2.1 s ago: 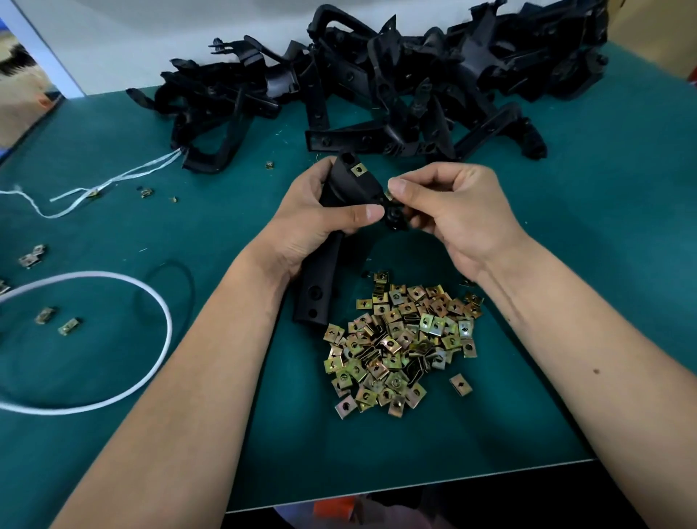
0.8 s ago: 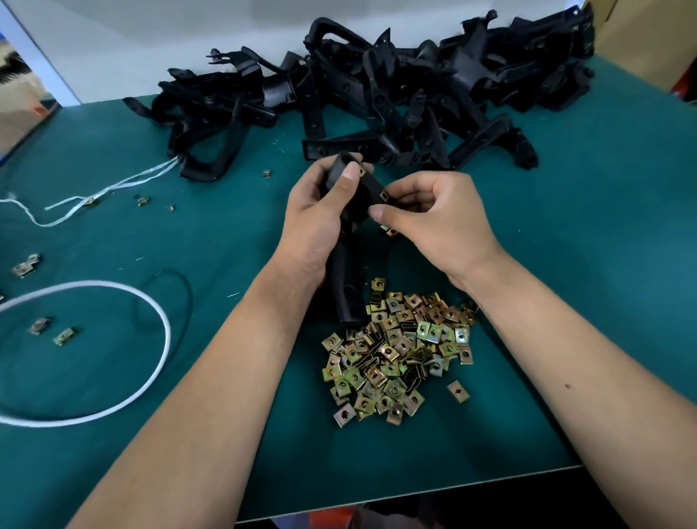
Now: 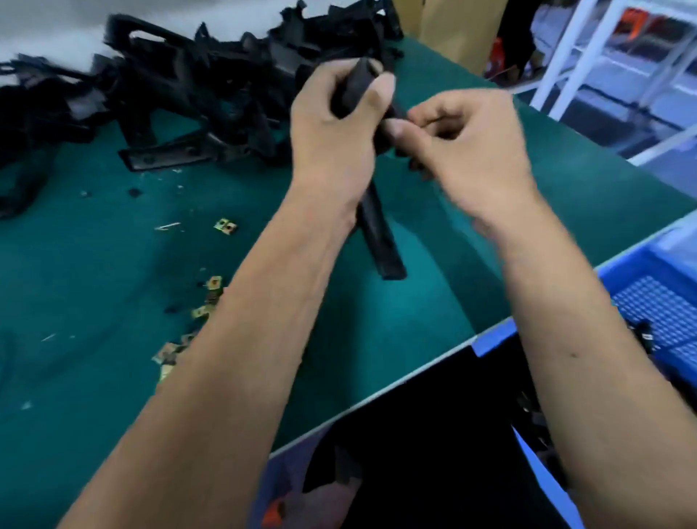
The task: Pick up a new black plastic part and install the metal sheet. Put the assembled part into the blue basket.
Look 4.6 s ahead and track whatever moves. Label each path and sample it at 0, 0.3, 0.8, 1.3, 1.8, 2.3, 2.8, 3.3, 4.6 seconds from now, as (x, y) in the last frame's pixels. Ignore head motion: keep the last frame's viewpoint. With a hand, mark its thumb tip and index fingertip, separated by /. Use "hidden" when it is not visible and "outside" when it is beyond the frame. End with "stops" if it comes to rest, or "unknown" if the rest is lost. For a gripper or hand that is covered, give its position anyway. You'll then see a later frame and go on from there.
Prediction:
black plastic bracket: (368, 185) outside (629, 372) hidden hidden hidden hidden hidden hidden
black plastic bracket: (191, 151) (191, 151) (191, 151) (191, 151) (209, 148) (209, 172) (213, 170) (237, 163) (189, 228)
brass metal clip: hidden hidden hidden hidden hidden hidden (211, 200) hidden (176, 213)
left hand: (377, 91)/(376, 87) outside (658, 380)/(633, 381) (419, 85)/(434, 95) (165, 172)/(158, 148) (163, 192)/(161, 174) (166, 176)/(181, 176) (232, 181)/(220, 126) (112, 167)/(121, 214)
right hand: (385, 125)/(400, 146) outside (620, 396)/(616, 393) (396, 181)/(391, 177) (210, 233)/(224, 222) (201, 238)/(194, 228) (216, 192)/(214, 190) (234, 172)/(226, 171) (184, 211)/(176, 207)

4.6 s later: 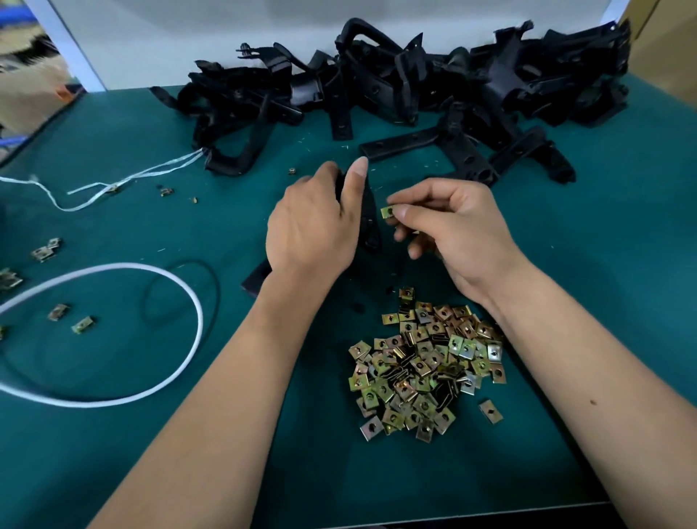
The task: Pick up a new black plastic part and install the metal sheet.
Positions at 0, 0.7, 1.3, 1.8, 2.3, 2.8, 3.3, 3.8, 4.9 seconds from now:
black plastic bracket: (362, 224) (374, 224) (374, 217) (381, 218) (390, 220) (391, 221) (390, 220) (392, 226) (386, 234)
brass metal clip: (388, 213) (383, 218) (379, 220) (384, 225) (393, 232) (395, 234) (395, 231) (395, 239) (389, 248)
brass metal clip: hidden hidden (402, 228) (407, 208) (410, 196) (408, 196) (406, 196) (409, 203) (404, 213)
left hand: (358, 157)/(337, 199) (358, 153)/(346, 195) (355, 167)/(342, 210) (361, 171)/(348, 215) (368, 171)/(352, 215) (370, 171)/(356, 217) (371, 171)/(353, 216) (376, 177)/(359, 215) (364, 174)/(353, 220)
right hand: (395, 213)/(390, 207) (391, 221)/(392, 198) (422, 209)/(420, 210) (410, 212)/(405, 202) (413, 194)/(412, 178) (399, 199)/(401, 196) (410, 197)/(418, 190) (412, 205)/(448, 194) (404, 215)/(413, 204)

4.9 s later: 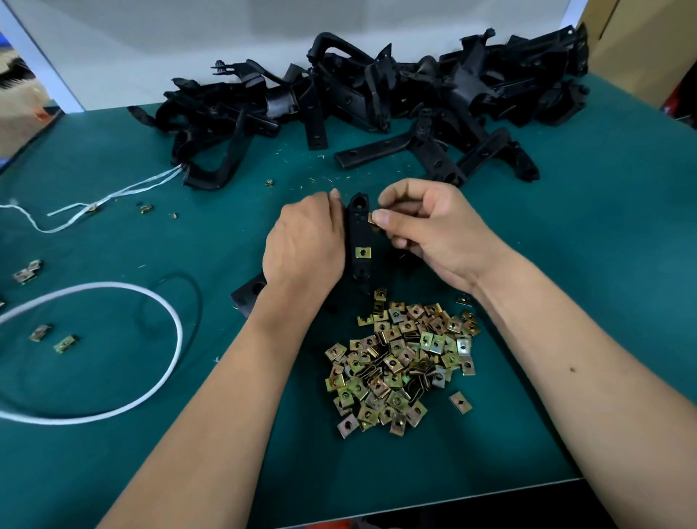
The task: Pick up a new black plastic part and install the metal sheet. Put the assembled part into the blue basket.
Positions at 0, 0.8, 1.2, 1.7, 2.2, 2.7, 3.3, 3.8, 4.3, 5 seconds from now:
black plastic bracket: (355, 240) (357, 241) (389, 216) outside outside hidden hidden hidden hidden hidden
black plastic bracket: (387, 145) (387, 145) (387, 145) (387, 145) (387, 145) (387, 145) (387, 145) (387, 145) (309, 208) (325, 214)
brass metal clip: (363, 252) (364, 254) (396, 228) hidden hidden hidden hidden hidden hidden hidden
brass metal clip: (372, 218) (362, 219) (394, 190) hidden hidden hidden hidden hidden hidden hidden
left hand: (334, 184)/(326, 228) (335, 184)/(328, 221) (365, 155)/(345, 187) outside outside outside (381, 166)/(382, 152) (377, 165)/(367, 145) (264, 224)/(278, 201) (335, 221)/(332, 172)
right hand: (374, 220)/(381, 209) (362, 217)/(370, 231) (397, 184)/(400, 205) outside outside outside (422, 257)/(437, 242) (382, 244)/(383, 236) (358, 255)/(357, 246) (368, 245)/(368, 228)

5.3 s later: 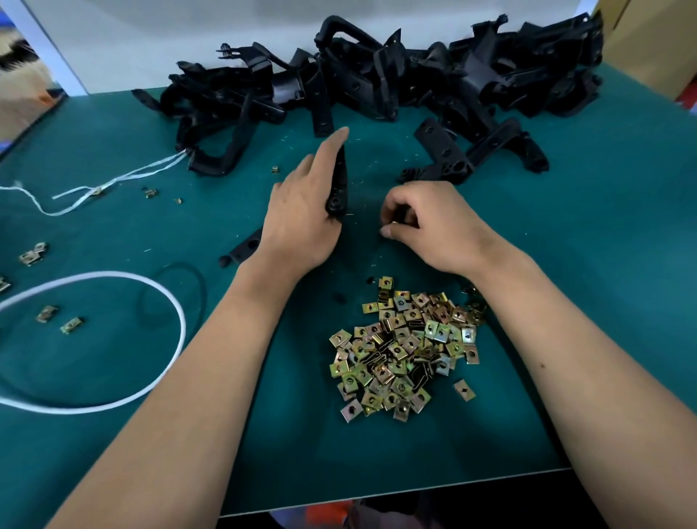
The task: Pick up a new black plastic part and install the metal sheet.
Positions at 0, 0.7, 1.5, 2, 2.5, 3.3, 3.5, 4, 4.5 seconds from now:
black plastic bracket: (333, 202) (350, 198) (360, 201) (370, 205) (332, 206) (332, 208) (341, 208) (364, 210) (370, 212)
brass metal clip: hidden (367, 194) (372, 200) (354, 200) (339, 200) (338, 199) (349, 203) (372, 213) (378, 216)
brass metal clip: hidden hidden hidden hidden hidden (366, 227) (381, 199) (389, 185) (393, 182)
left hand: (329, 206)/(340, 133) (342, 216)/(328, 121) (345, 220)/(343, 125) (354, 213)/(354, 124) (318, 220)/(313, 134) (330, 218)/(317, 145) (332, 218)/(334, 145) (370, 217)/(363, 153) (379, 219)/(368, 161)
right hand: (380, 233)/(386, 229) (377, 202)/(371, 193) (375, 202)/(375, 196) (373, 201)/(385, 185) (374, 269)/(380, 258) (361, 218)/(369, 221) (383, 193)/(378, 197) (395, 179)/(389, 188) (398, 174)/(393, 185)

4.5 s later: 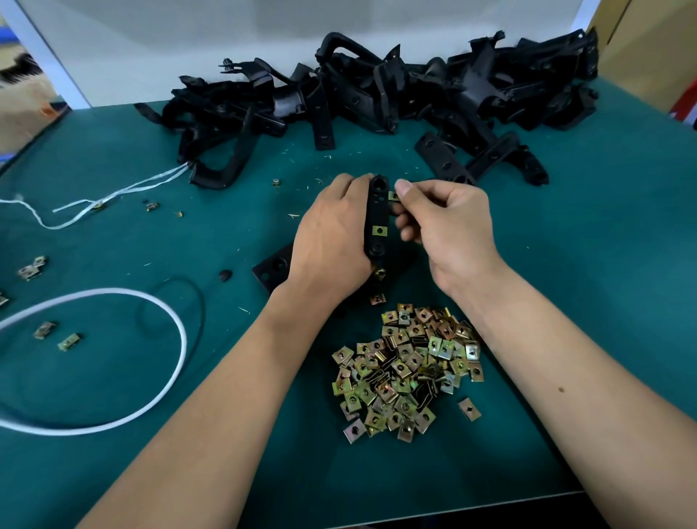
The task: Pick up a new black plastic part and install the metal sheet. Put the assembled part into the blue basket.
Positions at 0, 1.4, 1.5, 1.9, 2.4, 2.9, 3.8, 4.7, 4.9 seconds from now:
black plastic bracket: (371, 226) (403, 217) (455, 202) outside outside hidden hidden hidden hidden
black plastic bracket: (444, 161) (444, 161) (444, 161) (444, 161) (444, 161) (444, 161) (422, 158) (320, 168) (339, 172)
brass metal clip: (380, 274) (380, 274) (380, 274) (380, 274) (380, 274) (380, 274) (380, 274) (400, 224) (417, 200)
left hand: (380, 233)/(369, 175) (371, 229)/(381, 135) (412, 211)/(437, 112) outside outside outside (387, 162)/(381, 167) (371, 195)/(356, 179) (396, 202)/(371, 191)
right hand: (399, 189)/(394, 200) (407, 168)/(404, 199) (467, 152)/(459, 190) outside outside outside (458, 167)/(462, 153) (404, 222)/(404, 226) (426, 196)/(415, 203)

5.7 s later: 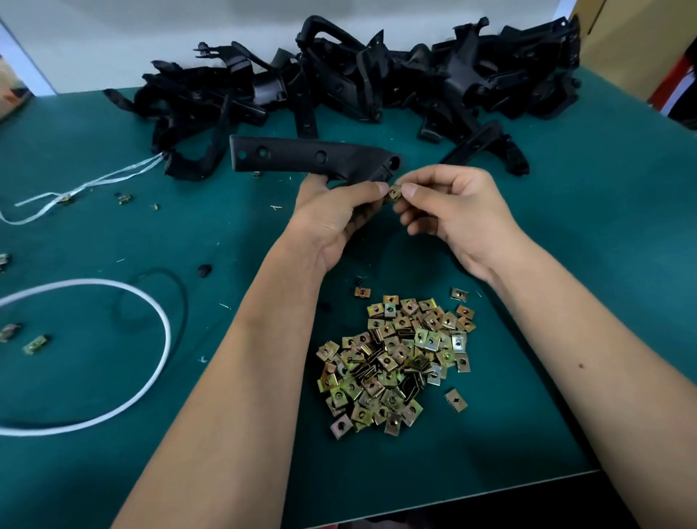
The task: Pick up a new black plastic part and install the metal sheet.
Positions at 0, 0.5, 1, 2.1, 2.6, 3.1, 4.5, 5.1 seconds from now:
black plastic bracket: (325, 158) (323, 159) (299, 155) (336, 161) (341, 162) (346, 164) (337, 174) (344, 175)
brass metal clip: (394, 193) (389, 199) (389, 215) (396, 176) (396, 178) (399, 181) (384, 200) (386, 201)
brass metal clip: hidden hidden (408, 220) (408, 220) (408, 220) (408, 220) (416, 170) (412, 170)
left hand: (386, 192)/(362, 174) (390, 186)/(372, 168) (362, 181)/(353, 171) (375, 151)/(379, 160) (377, 152)/(383, 163) (382, 155)/(389, 164) (383, 164)/(395, 170) (388, 167)/(401, 170)
right hand: (404, 193)/(397, 191) (390, 203)/(404, 199) (399, 211)/(399, 196) (402, 186)/(399, 172) (401, 188)/(401, 181) (404, 189)/(404, 182) (424, 175)/(416, 174) (418, 177)/(430, 161)

